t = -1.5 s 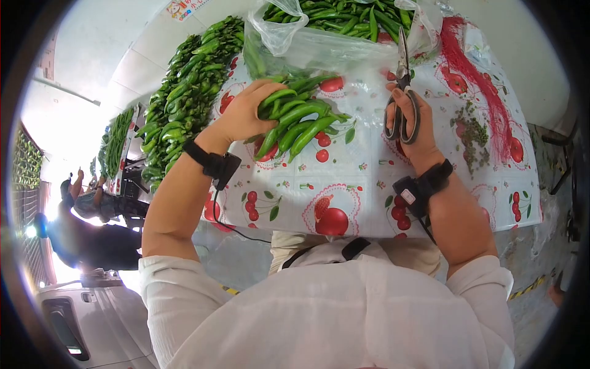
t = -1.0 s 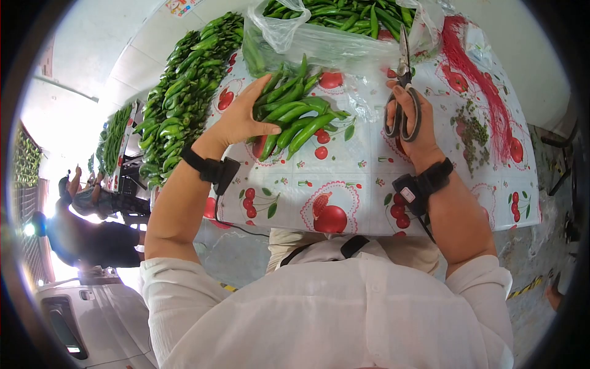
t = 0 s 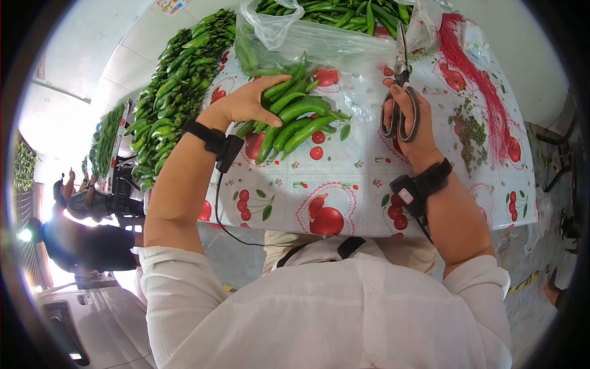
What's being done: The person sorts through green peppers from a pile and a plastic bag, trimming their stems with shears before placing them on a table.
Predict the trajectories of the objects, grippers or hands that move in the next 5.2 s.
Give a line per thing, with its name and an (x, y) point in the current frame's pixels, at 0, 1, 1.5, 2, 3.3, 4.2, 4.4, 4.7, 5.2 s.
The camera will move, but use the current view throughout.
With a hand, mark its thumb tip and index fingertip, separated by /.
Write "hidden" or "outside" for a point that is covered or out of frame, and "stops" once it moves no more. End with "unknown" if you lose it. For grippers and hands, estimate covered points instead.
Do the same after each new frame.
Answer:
metal shears: (401, 83) (403, 83) (402, 84) (402, 83) (342, 220) (330, 215) (333, 213) (333, 212) (347, 207)
small pile of green peppers: (290, 113) (301, 99) (293, 99) stops
left hand: (280, 127)/(292, 78) (296, 139)/(317, 109) (253, 107)/(256, 82) (255, 98)/(260, 80) (277, 187)/(272, 169) (281, 188)/(277, 178) (282, 188)/(278, 179) (283, 188)/(279, 179) (273, 183)/(268, 168)
right hand: (395, 86)/(386, 87) (397, 85)/(388, 91) (397, 86)/(386, 87) (396, 87)/(385, 86) (337, 242)/(346, 231) (323, 228)/(336, 227) (325, 228)/(337, 224) (326, 231)/(339, 224) (342, 220)/(348, 215)

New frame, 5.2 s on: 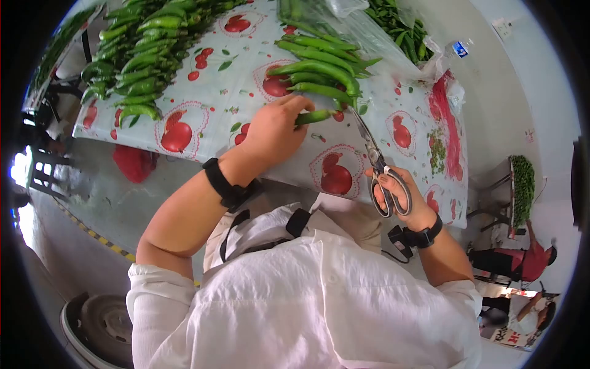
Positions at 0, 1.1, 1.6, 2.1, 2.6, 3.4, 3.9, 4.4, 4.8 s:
metal shears: (379, 166) (406, 184) (383, 172) (377, 172) (386, 172) (402, 169) (399, 166) (403, 153) (401, 152)
short green pepper: (313, 117) (270, 81) (284, 104) (309, 121) hidden hidden hidden hidden hidden
handful of green peppers: hidden (291, 93) (296, 117) (318, 137) (305, 108) (337, 73) (365, 61) (368, 77) (368, 81)
large curved green pepper: (325, 69) (325, 69) (325, 69) (325, 69) (325, 69) (336, 82) (367, 62) (368, 74) (369, 79)
left hand: (306, 125)/(309, 108) (281, 100)/(273, 80) (303, 130)/(298, 102) (326, 145)/(327, 121) (297, 116)/(315, 99) (327, 81)/(347, 63) (367, 70)/(377, 48) (364, 79)/(379, 62) (361, 86)/(379, 66)
right hand: (382, 174)/(368, 176) (408, 203)/(395, 192) (383, 190)/(374, 184) (376, 189)/(369, 187) (381, 189)/(376, 182) (397, 186)/(389, 175) (395, 185)/(387, 170) (398, 167)/(386, 163) (396, 165)/(383, 162)

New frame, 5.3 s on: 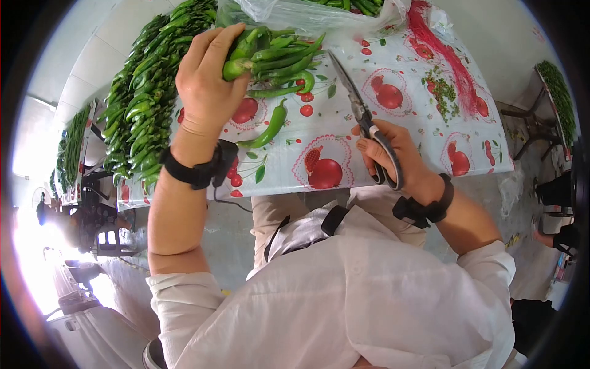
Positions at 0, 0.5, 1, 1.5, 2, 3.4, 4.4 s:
metal shears: (365, 123) (369, 130) (352, 150) (351, 157) (340, 153) (400, 91) (408, 87)
handful of green peppers: (242, 55) (276, 139) (276, 151) (277, 157) (276, 158) (198, 142) (132, 52)
medium green pepper: (270, 131) (270, 131) (285, 128) (285, 135) (282, 136) (192, 116) hidden
left hand: (239, 53)/(241, 26) (266, 149)/(279, 127) (269, 158)/(281, 136) (269, 159)/(280, 139) (269, 159)/(279, 141) (195, 155)/(199, 128) (131, 60)/(130, 44)
right hand: (358, 144)/(356, 141) (362, 149)/(360, 144) (352, 164)/(357, 172) (349, 170)/(365, 181) (337, 166)/(358, 181) (404, 92)/(385, 94) (416, 87)/(396, 87)

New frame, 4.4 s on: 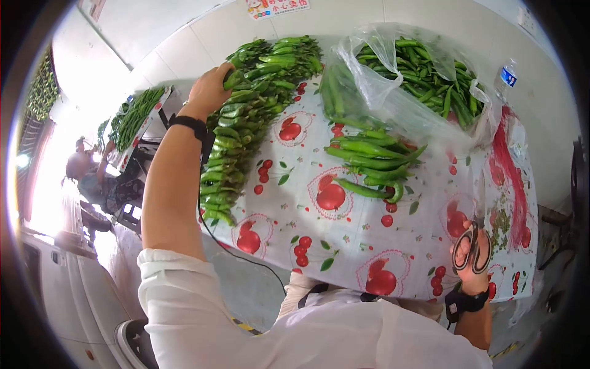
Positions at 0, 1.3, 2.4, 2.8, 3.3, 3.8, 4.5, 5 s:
metal shears: (477, 226) (476, 223) (477, 222) (476, 222) (475, 225) (478, 227) (465, 178) (440, 186)
left hand: (229, 87)/(232, 69) (241, 72)/(239, 66) (258, 69)/(254, 65) (255, 61)/(251, 56) (268, 60)/(259, 51) (396, 180)/(408, 147) (379, 178)/(381, 164) (384, 188)/(386, 172)
right hand: (483, 228)/(467, 223) (482, 226)/(467, 224) (483, 227)/(466, 222) (483, 228)/(466, 221) (482, 229)/(465, 223) (481, 230)/(466, 224) (473, 186)/(444, 180) (443, 194)/(426, 195)

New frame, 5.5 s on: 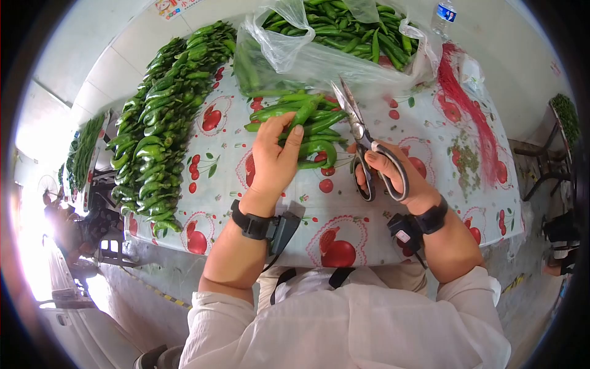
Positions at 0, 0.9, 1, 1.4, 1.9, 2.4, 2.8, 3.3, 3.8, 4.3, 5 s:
metal shears: (364, 141) (354, 149) (357, 148) (375, 134) (376, 133) (360, 146) (355, 153) (356, 152) (360, 152) (363, 145) (363, 144)
stubby green pepper: (302, 114) (302, 115) (298, 115) (288, 140) (290, 138) (264, 135) (280, 133) (275, 132) (264, 132) (265, 134) (263, 145)
long green pepper: (324, 123) (324, 123) (324, 123) (324, 123) (324, 142) (300, 142) (301, 156) (293, 161) (287, 160) (279, 166) (284, 165)
curled green pepper: (321, 149) (321, 149) (321, 149) (321, 149) (321, 149) (321, 149) (321, 149) (321, 149) (321, 149) (321, 149) (308, 144)
left hand: (300, 129)/(294, 117) (300, 129)/(291, 116) (295, 127)/(289, 116) (289, 134)/(287, 116) (298, 137)/(288, 129) (284, 129)/(273, 109) (301, 131)/(311, 122) (297, 134)/(312, 124) (292, 133)/(302, 119) (295, 146)/(297, 141) (301, 153)/(305, 129)
right hand: (370, 152)/(352, 155) (351, 170)/(349, 168) (352, 169)/(348, 164) (368, 145)/(363, 148) (370, 143)/(363, 146) (357, 168)/(351, 159) (354, 177)/(349, 166) (357, 178)/(349, 166) (354, 177)/(353, 167) (358, 165)/(357, 161) (360, 166)/(354, 160)

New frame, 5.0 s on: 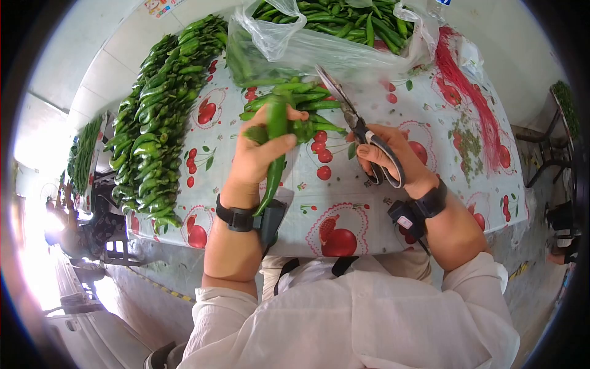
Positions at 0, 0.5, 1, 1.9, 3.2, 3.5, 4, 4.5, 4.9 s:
metal shears: (359, 128) (350, 143) (359, 128) (355, 138) stops
stubby green pepper: (255, 134) (231, 130) (227, 126) (216, 178) (217, 183) (217, 183) (216, 179) stops
long green pepper: (276, 152) (259, 146) (258, 145) (208, 189) (201, 196) (204, 196) (211, 196) (200, 188) (201, 193)
curled green pepper: (301, 130) (284, 126) (266, 101) (207, 161) (204, 172) stops
left hand: (294, 140)/(298, 115) (254, 133)/(263, 119) (261, 118)/(249, 85) (204, 190)/(223, 163) (189, 204)/(191, 184) (192, 198)/(191, 187) (200, 197)/(198, 177) (193, 192)/(198, 177) (200, 196)/(202, 174)
right hand: (357, 151)/(351, 145) (357, 168)/(344, 155) (362, 146)/(350, 145) (358, 156)/(348, 152) (357, 157)/(347, 153) (357, 157)/(347, 153) (357, 156)/(347, 153) (361, 158)/(348, 154) (362, 158)/(348, 152)

